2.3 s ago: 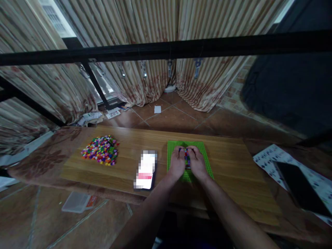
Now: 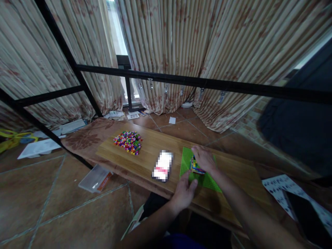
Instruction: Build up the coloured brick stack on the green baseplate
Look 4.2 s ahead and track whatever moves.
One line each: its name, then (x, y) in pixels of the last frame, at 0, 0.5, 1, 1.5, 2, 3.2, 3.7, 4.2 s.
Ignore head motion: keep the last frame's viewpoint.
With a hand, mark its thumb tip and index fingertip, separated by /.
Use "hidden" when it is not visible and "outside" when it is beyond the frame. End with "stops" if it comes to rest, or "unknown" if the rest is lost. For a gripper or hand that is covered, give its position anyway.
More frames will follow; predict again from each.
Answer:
left hand: (196, 181)/(193, 170) (189, 186)/(190, 177) (155, 180)/(155, 172) (154, 183)/(154, 169) (153, 184)/(154, 170) (153, 183)/(155, 170) (152, 184)/(151, 173) (166, 179)/(165, 171)
right hand: (193, 149)/(192, 149) (186, 154)/(189, 153) (188, 156)/(187, 151) (172, 181)/(171, 173) (178, 183)/(175, 175) (189, 148)/(189, 155) (188, 148)/(188, 154) (209, 153)/(204, 153)

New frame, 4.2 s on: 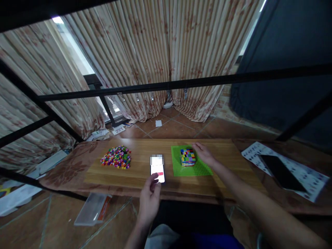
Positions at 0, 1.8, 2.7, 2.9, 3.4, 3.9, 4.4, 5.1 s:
smartphone with lit screen: (157, 168) (157, 168) (157, 168) (157, 168) (157, 171) (152, 164) (145, 155) (146, 154)
left hand: (159, 182)/(158, 175) (119, 173)/(116, 169) (127, 163)/(125, 158) (135, 166)/(127, 158) (129, 161)/(123, 155) (124, 159)/(120, 157) (110, 162)/(114, 159) (111, 163)/(114, 159)

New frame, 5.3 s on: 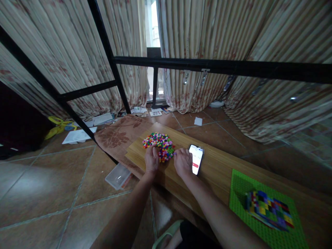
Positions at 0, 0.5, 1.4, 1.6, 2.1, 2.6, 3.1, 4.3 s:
small purple brick: hidden (202, 180) (269, 189) (267, 189) (268, 191) (265, 190) (268, 192) hidden
right hand: (176, 154)/(174, 155) (204, 182)/(200, 177) (272, 191)/(261, 187) (272, 192)/(260, 187) (273, 193)/(259, 190) (270, 192)/(258, 189) (300, 200)/(286, 190) (189, 196)/(182, 194)

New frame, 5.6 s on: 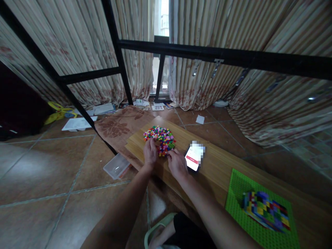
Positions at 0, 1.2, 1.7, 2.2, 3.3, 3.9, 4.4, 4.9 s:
left hand: (152, 140)/(156, 140) (153, 139)/(158, 142) (153, 140)/(157, 143) (150, 140)/(154, 141) (150, 139)/(155, 141) (177, 156)/(172, 141) (170, 143)/(166, 135) (164, 140)/(164, 134)
right hand: (169, 156)/(166, 154) (177, 174)/(172, 172) unknown

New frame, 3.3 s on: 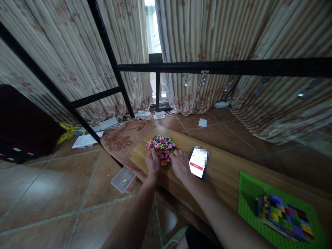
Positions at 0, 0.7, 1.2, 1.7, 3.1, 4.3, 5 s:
left hand: (153, 149)/(158, 150) (181, 164)/(174, 149) (173, 151)/(168, 143) (166, 149)/(166, 142) (173, 159)/(175, 155) stops
right hand: (172, 158)/(170, 159) (209, 213)/(204, 209) unknown

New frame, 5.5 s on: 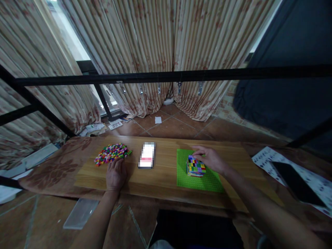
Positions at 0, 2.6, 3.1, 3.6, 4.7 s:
left hand: (124, 164)/(125, 160) (125, 155)/(126, 154) (121, 158)/(122, 156) (169, 195)/(171, 195) (208, 200)/(207, 209)

